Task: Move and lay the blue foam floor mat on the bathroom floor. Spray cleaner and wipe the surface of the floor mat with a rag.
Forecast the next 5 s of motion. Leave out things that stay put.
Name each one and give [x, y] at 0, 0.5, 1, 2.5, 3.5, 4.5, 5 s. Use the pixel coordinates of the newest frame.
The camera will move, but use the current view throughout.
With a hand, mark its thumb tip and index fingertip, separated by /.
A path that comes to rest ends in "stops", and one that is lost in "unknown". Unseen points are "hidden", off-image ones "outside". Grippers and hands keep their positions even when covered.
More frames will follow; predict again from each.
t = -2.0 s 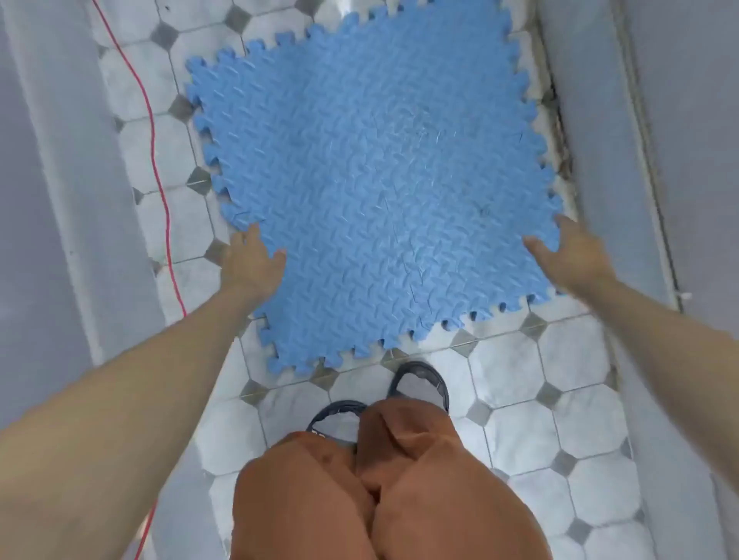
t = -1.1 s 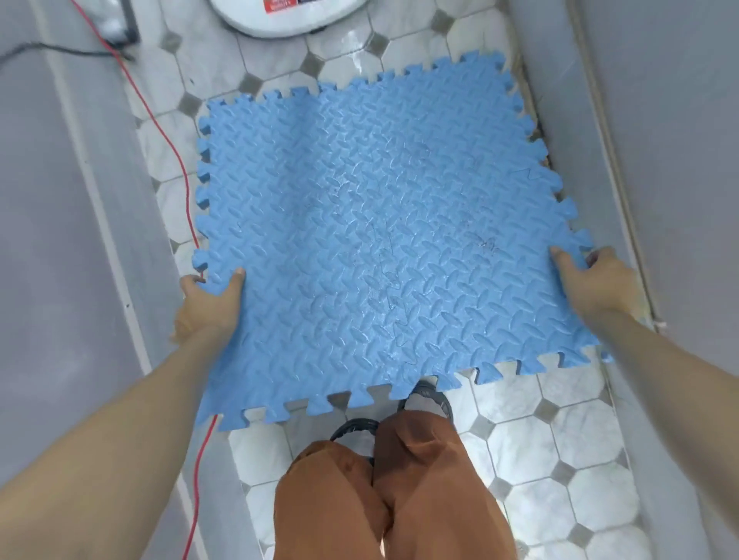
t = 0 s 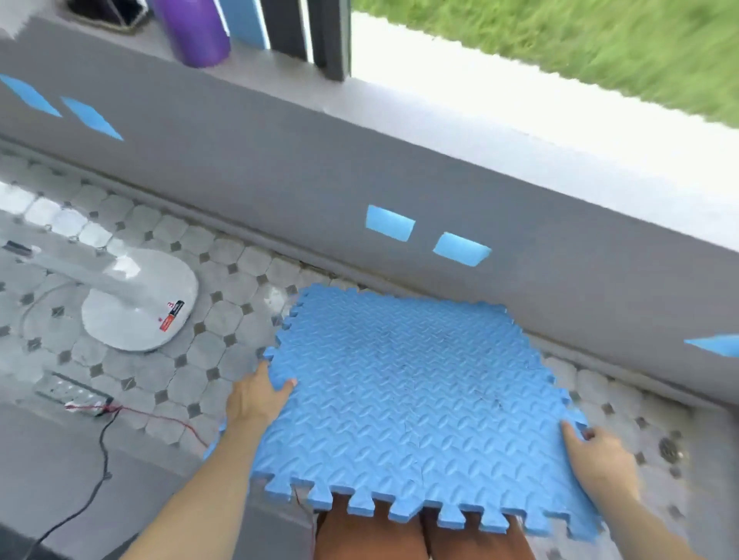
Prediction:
blue foam floor mat: [410, 387] [588, 475] outside [612, 489] [601, 489] stops
left hand: [295, 377]/[265, 362] [527, 361]/[510, 319] [727, 448]/[714, 394] [626, 434]/[640, 416] [691, 463]/[705, 462] outside outside
right hand: [566, 423]/[577, 445] outside outside outside outside outside outside

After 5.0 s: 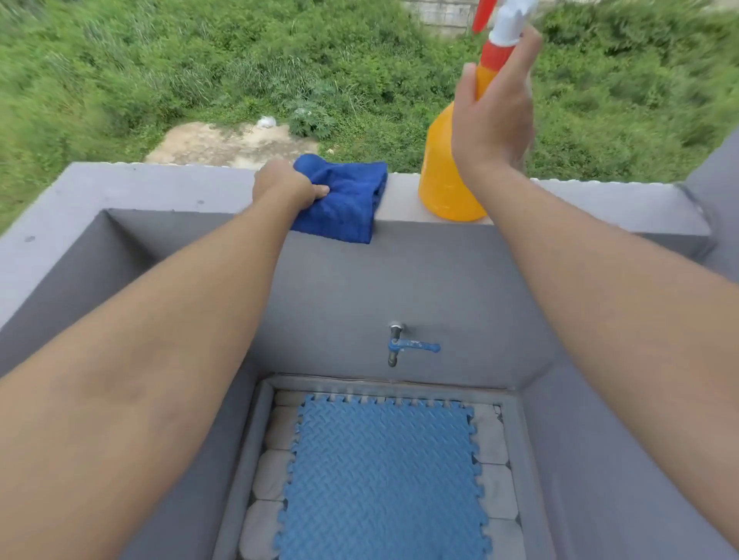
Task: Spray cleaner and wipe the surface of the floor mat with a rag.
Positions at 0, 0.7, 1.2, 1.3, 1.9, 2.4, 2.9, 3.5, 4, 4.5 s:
dark blue rag: [338, 199] outside outside [286, 557] outside outside outside outside outside outside
orange spray bottle: [464, 144] outside outside outside outside outside outside outside outside outside
left hand: [328, 184]/[289, 182] [271, 433]/[269, 432] [283, 472]/[281, 474] [285, 460]/[285, 464] [298, 502]/[305, 486] [319, 550]/[315, 511] [315, 532]/[313, 506] [311, 517]/[305, 498] [310, 532]/[307, 506] [334, 538]/[330, 510]
right hand: [483, 61]/[521, 39] [396, 471]/[410, 440] [373, 520]/[376, 535] [372, 509]/[377, 523] [365, 531]/[375, 538] [356, 536]/[362, 537] [424, 539]/[424, 547] outside outside outside

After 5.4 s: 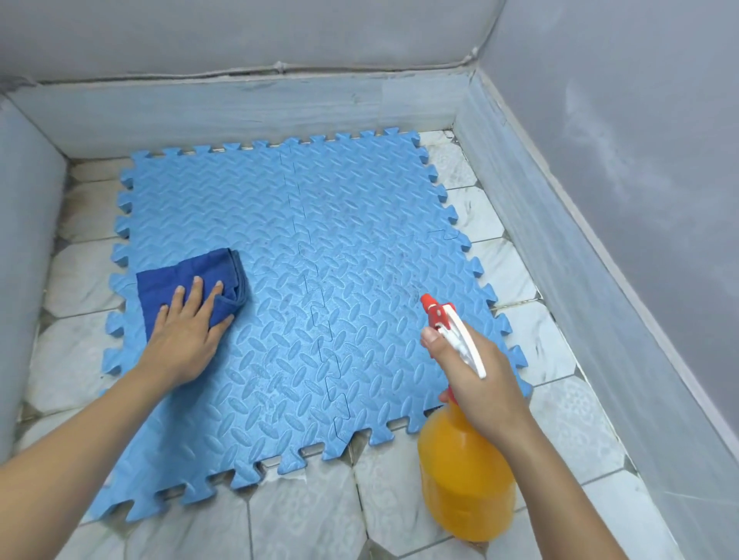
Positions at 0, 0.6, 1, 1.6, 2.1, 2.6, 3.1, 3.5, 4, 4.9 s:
dark blue rag: [193, 294] [194, 289] [297, 283] [318, 290] [279, 283] [169, 253] [170, 240] [257, 188] [237, 171] [183, 280]
orange spray bottle: [465, 448] [458, 432] [549, 419] [603, 413] [595, 415] stops
left hand: [226, 315]/[214, 280] [230, 302]/[225, 274] [326, 300]/[332, 271] [340, 324]/[344, 288] [283, 313]/[289, 279] [131, 259]/[132, 260] [198, 259]/[170, 236] [292, 205]/[289, 185] [256, 189]/[242, 169] [187, 301]/[174, 277]
right hand: [430, 329]/[434, 357] [425, 323]/[423, 334] [611, 359]/[605, 354] outside [611, 300]/[693, 246] [339, 309]/[354, 259] [333, 237]/[344, 214] [335, 238]/[346, 215] [337, 238]/[347, 216] [347, 249]/[353, 229]

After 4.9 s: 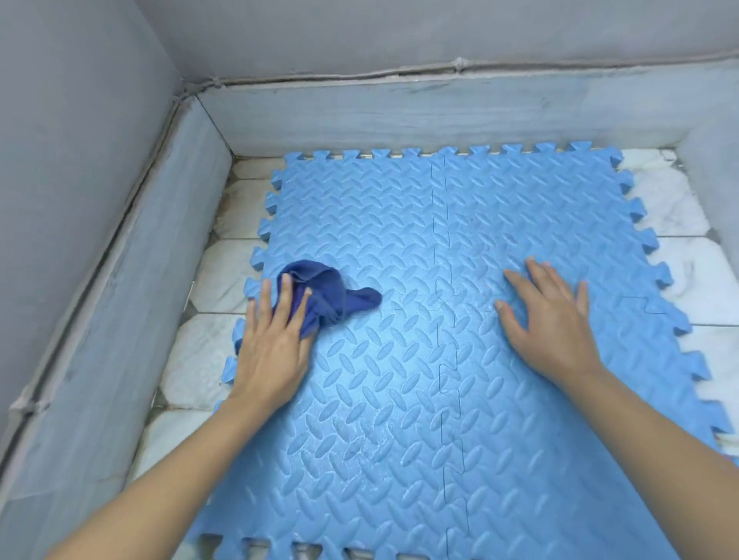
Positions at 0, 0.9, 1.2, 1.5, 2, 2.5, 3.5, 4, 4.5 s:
dark blue rag: [309, 300] [462, 162] [593, 188] [484, 175] [389, 254] [674, 381] [509, 328] [313, 307] [287, 433]
left hand: [309, 327]/[301, 294] [477, 173]/[456, 152] [586, 212]/[597, 179] [487, 200]/[482, 176] [382, 282]/[379, 250] [646, 417]/[681, 379] [502, 374]/[520, 329] [300, 335]/[302, 298] [257, 473]/[282, 414]
right hand: [500, 302]/[509, 274] [594, 321]/[619, 310] [592, 322]/[615, 309] [593, 322]/[615, 309] [588, 326]/[611, 306] [682, 478]/[716, 452] [686, 485]/[716, 454] [682, 480]/[712, 446] [585, 445]/[621, 406]

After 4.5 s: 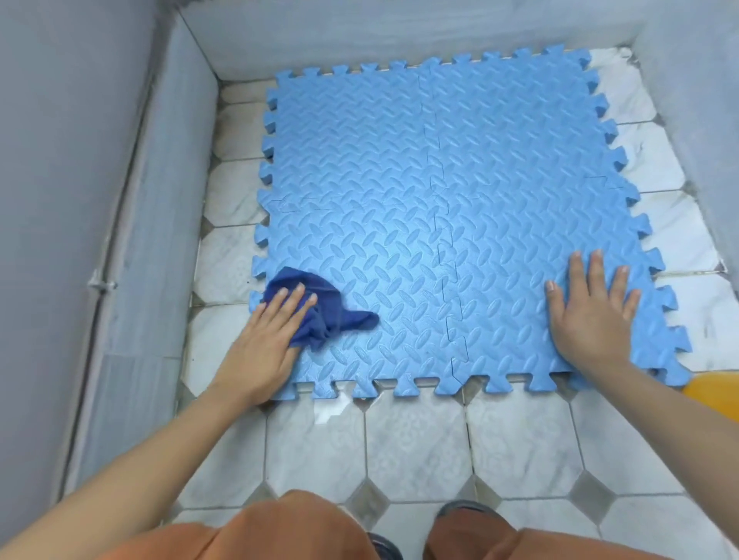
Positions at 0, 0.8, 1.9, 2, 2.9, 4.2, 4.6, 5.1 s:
dark blue rag: [314, 309] [297, 281] [598, 232] [535, 181] [356, 278] [409, 159] [393, 202] [375, 88]
left hand: [294, 341]/[308, 295] [292, 308]/[286, 275] [551, 265]/[579, 243] [495, 215]/[511, 184] [335, 313]/[348, 275] [406, 206]/[400, 170] [363, 229]/[353, 218] outside
right hand: [553, 286]/[581, 258] [573, 307]/[582, 276] [651, 299]/[655, 271] [654, 301]/[659, 273] [546, 286]/[566, 260] [552, 243]/[560, 213] [543, 252]/[553, 229] unknown

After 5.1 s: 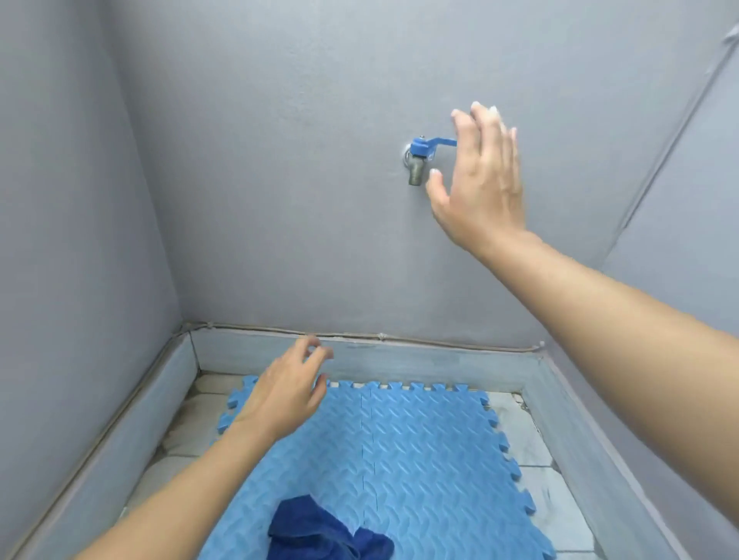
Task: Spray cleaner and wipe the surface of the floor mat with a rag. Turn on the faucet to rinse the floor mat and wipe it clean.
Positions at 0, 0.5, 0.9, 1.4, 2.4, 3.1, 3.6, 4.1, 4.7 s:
dark blue rag: [321, 535] [321, 535] [321, 535] [321, 535] [321, 535] [328, 538] [385, 398] [360, 393] [417, 470]
blue faucet handle: [439, 143] [419, 147] [416, 146] [416, 147] [423, 144] hidden hidden hidden hidden
left hand: [323, 376]/[327, 359] [296, 278]/[304, 262] [302, 274]/[307, 256] [309, 285]/[315, 261] [302, 316]/[302, 289] outside/[316, 519] [380, 409]/[373, 388] [326, 406]/[331, 385] [382, 490]/[412, 460]
right hand: [441, 170]/[464, 121] [406, 148]/[438, 151] [406, 148]/[436, 150] [407, 147]/[436, 148] [411, 139]/[432, 146] [467, 533]/[472, 501] [468, 544]/[474, 510] [469, 538]/[471, 503] [472, 537]/[475, 504]

